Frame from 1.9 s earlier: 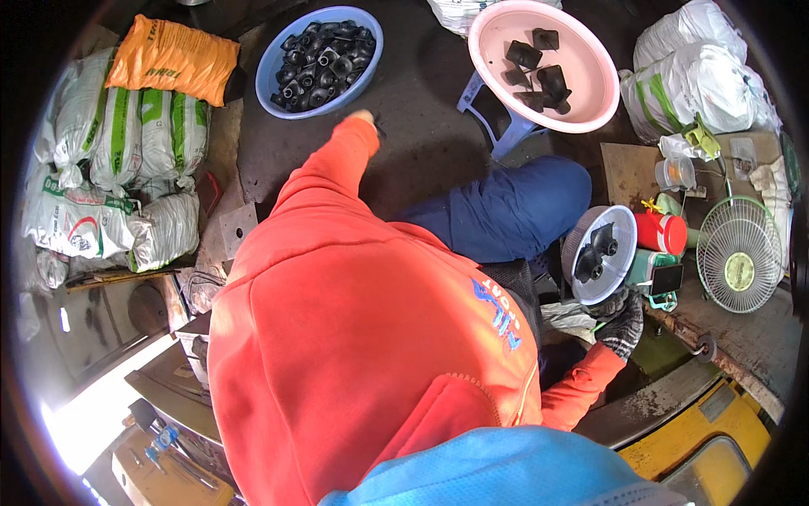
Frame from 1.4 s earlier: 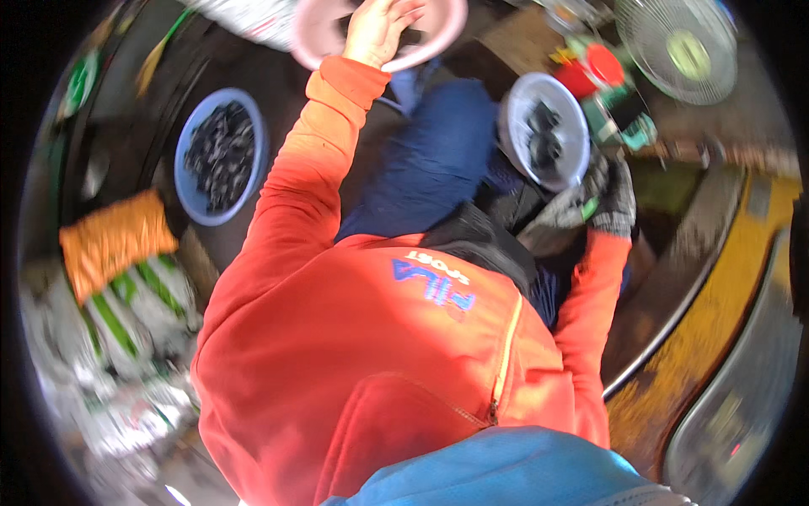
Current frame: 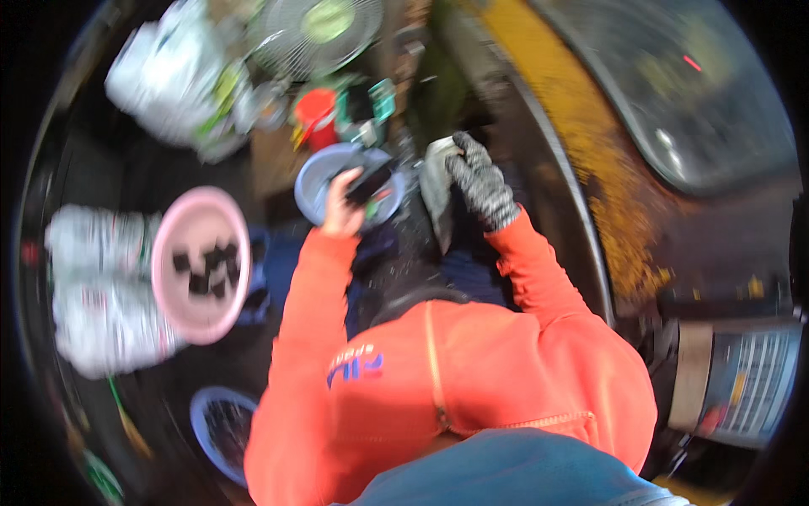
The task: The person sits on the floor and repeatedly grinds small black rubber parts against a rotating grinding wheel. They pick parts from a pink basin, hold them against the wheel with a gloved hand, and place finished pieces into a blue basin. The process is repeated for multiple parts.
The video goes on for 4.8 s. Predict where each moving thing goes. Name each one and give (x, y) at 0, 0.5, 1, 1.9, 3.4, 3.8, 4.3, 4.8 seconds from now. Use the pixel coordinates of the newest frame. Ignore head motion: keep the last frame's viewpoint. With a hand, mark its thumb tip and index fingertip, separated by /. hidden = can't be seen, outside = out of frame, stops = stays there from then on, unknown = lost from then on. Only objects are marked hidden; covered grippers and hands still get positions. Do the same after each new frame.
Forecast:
black square-flanged rubber part: (369, 182) (340, 173) (340, 166) (320, 194) (382, 165) (390, 169) (401, 174) (412, 180)
black square-flanged rubber part: hidden hidden hidden hidden hidden (219, 222) (209, 235) (209, 235)
yellow sliding machine door with window: (657, 120) (656, 86) outside outside stops
small green-handled trimming knife: (380, 196) (342, 200) (348, 193) (333, 219) (382, 194) (388, 185) (395, 172) (403, 159)
left hand: (352, 173)/(365, 165) (315, 157)/(330, 157) (315, 157)/(329, 153) (300, 181)/(320, 183) (379, 152)/(388, 157) (430, 168)/(430, 173) (425, 168)/(427, 170) (418, 168)/(420, 173)
right hand: (449, 162)/(455, 139) (739, 275)/(745, 274) (680, 123)/(676, 121) (719, 51)/(718, 54) outside (219, 210)/(219, 203) (215, 217)/(213, 213) (606, 28)/(620, 31)

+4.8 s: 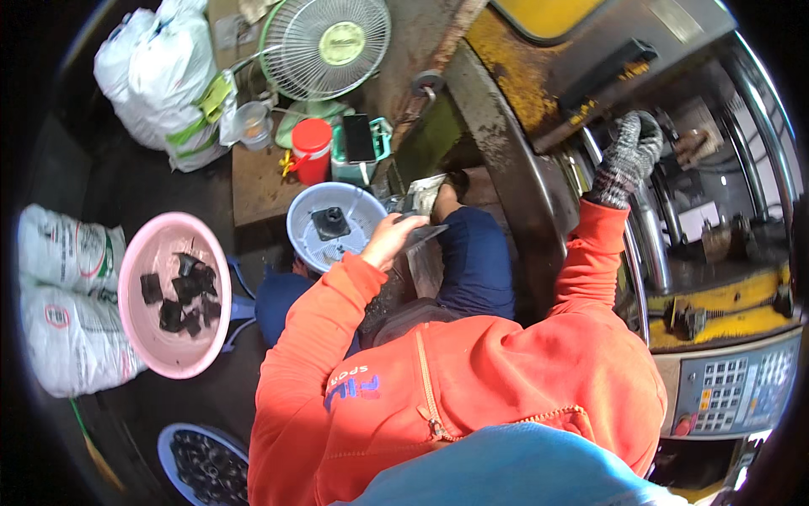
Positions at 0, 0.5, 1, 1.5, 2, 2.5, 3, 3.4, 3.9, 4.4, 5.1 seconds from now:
black square-flanged rubber part: (418, 230) (384, 212) (386, 218) (379, 225) (375, 229) (387, 223) (391, 220) (397, 220) (398, 224) (396, 222) (408, 178)
yellow sliding machine door with window: (584, 44) (593, 29) (670, 87) (684, 140) (690, 148) (679, 152) stops
small green-handled trimming knife: (407, 206) (369, 193) (377, 199) (371, 204) (362, 211) (374, 207) (378, 202) (385, 202) (387, 203) (384, 202) hidden
left hand: (423, 218)/(421, 220) (382, 196)/(385, 202) (389, 198)/(390, 204) (386, 211)/(383, 214) (376, 212)/(379, 217) (386, 208)/(389, 213) (389, 206)/(392, 212) (396, 206)/(396, 212) (397, 208)/(399, 214) (395, 206)/(397, 213) (416, 169)/(401, 160)
right hand: (627, 111)/(636, 113) (580, 60)/(566, 60) (622, 170)/(657, 171) (702, 173)/(730, 178) (704, 206)/(729, 203) (701, 207)/(722, 202) (695, 204)/(714, 196) (693, 205)/(712, 197) (694, 205)/(712, 198) (693, 205)/(712, 199) (591, 153)/(602, 126)

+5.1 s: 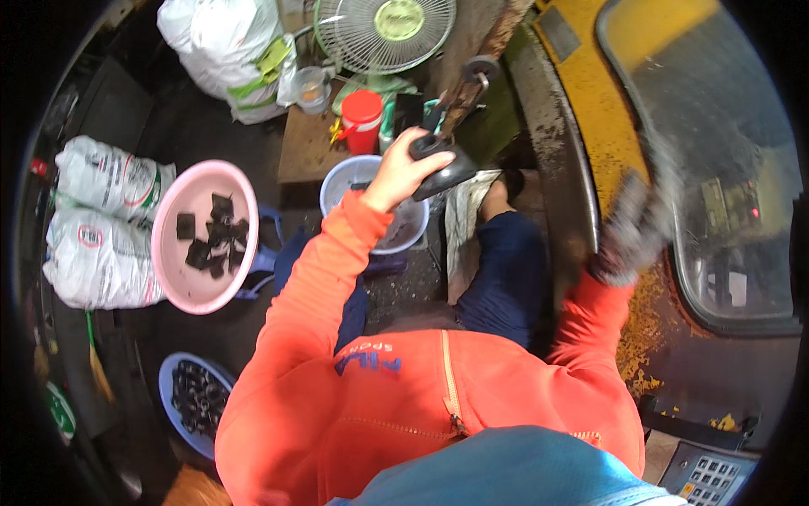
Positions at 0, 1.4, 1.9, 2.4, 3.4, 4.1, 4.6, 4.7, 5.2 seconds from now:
black square-flanged rubber part: (441, 166) (414, 168) (415, 190) (424, 161) (420, 192) (424, 165) (419, 182) (421, 186) (426, 218)
left hand: (450, 157)/(438, 146) (424, 167)/(409, 146) (423, 200)/(426, 173) (422, 178)/(415, 137) (424, 201)/(423, 177) (429, 177)/(422, 141) (428, 185)/(416, 164) (428, 191)/(419, 168) (424, 233)/(434, 205)
right hand: (637, 172)/(654, 143) (395, 178)/(392, 166) (406, 210)/(397, 184) (408, 181)/(407, 153) (416, 214)/(410, 198) (405, 185)/(404, 159) (405, 205)/(400, 179) (408, 216)/(398, 189) (422, 226)/(409, 204)

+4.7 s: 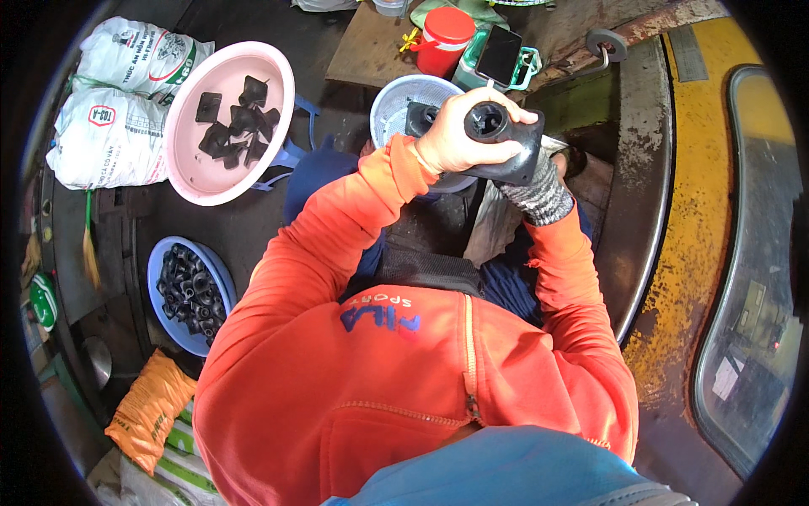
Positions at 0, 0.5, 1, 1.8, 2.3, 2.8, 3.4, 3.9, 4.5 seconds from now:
black square-flanged rubber part: (503, 139) (496, 176) (508, 122) (492, 151) (509, 132) (500, 168) (486, 184) (512, 128) (497, 159)
left hand: (512, 151)/(513, 121) (497, 201)/(520, 174) (521, 137)/(512, 101) (479, 182)/(529, 155) (522, 147)/(520, 112) (507, 189)/(524, 157) (482, 205)/(517, 185) (522, 148)/(526, 109) (493, 173)/(540, 155)
right hand: (473, 163)/(472, 130) (482, 180)/(476, 149) (478, 128)/(494, 99) (495, 137)/(485, 117) (479, 135)/(492, 102) (472, 182)/(473, 141) (493, 164)/(481, 144) (482, 139)/(501, 107) (507, 161)/(484, 144)

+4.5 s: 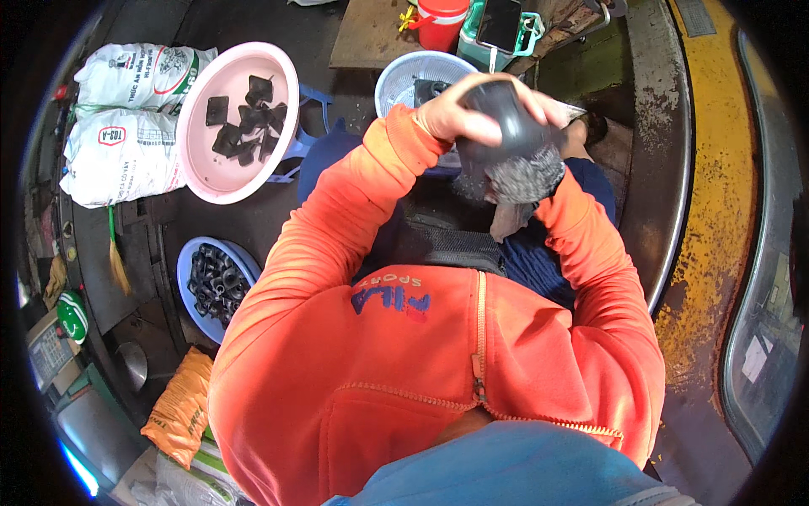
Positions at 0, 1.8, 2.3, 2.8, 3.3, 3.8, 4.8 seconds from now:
black square-flanged rubber part: (503, 126) (492, 76) (481, 76) (459, 72) (448, 64) (472, 57) (484, 76)
small green-handled trimming knife: hidden hidden (524, 68) (502, 73) (488, 80) (505, 80) hidden
left hand: (491, 139)/(544, 117) (513, 102)/(519, 66) (458, 33)/(501, 39) (450, 46)/(484, 45) (438, 52)/(468, 20) (463, 80)/(472, 4) (458, 41)/(489, 29)
right hand: (516, 128)/(491, 114) (512, 94)/(488, 78) (514, 72)/(504, 56) (511, 92)/(505, 66) (490, 103)/(482, 76) (497, 109)/(485, 91) (507, 95)/(505, 71)

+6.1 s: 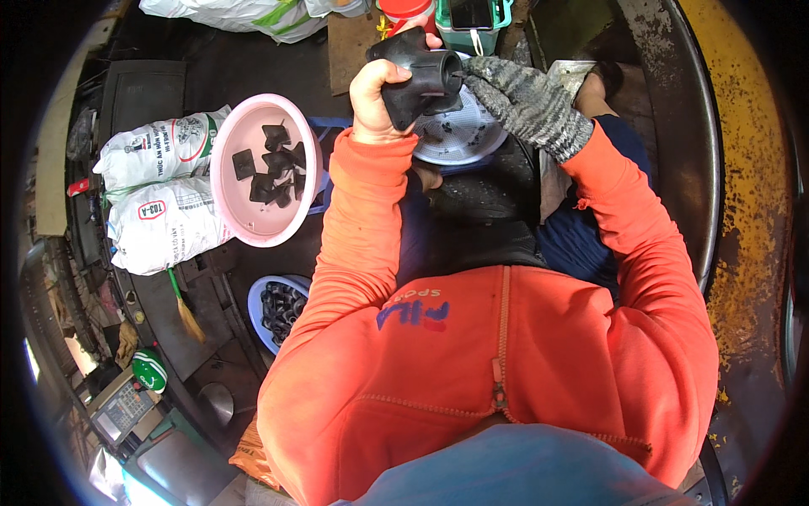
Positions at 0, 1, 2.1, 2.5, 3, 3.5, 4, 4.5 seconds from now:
black square-flanged rubber part: (420, 78) (440, 68) (305, 254) (270, 317) hidden hidden hidden hidden
black square-flanged rubber part: hidden hidden (436, 95) (436, 95) (436, 95) (451, 91) (486, 62) (497, 82)
small green-handled trimming knife: (463, 75) (467, 81) (510, 112) (530, 111) (507, 42) (493, 41) hidden hidden
left hand: (392, 69)/(426, 24) (442, 90)/(400, 9) (299, 266)/(300, 261) (268, 324)/(271, 317) (329, 86)/(332, 66) (462, 96)/(441, 74) (486, 74)/(463, 34) (511, 101)/(484, 61)
right hand: (478, 94)/(453, 75) (495, 89)/(474, 73) (473, 73)/(477, 77) (488, 67)/(488, 74) (505, 34)/(493, 38) (501, 52)/(494, 61) (478, 84)/(472, 57) (467, 103)/(460, 61)

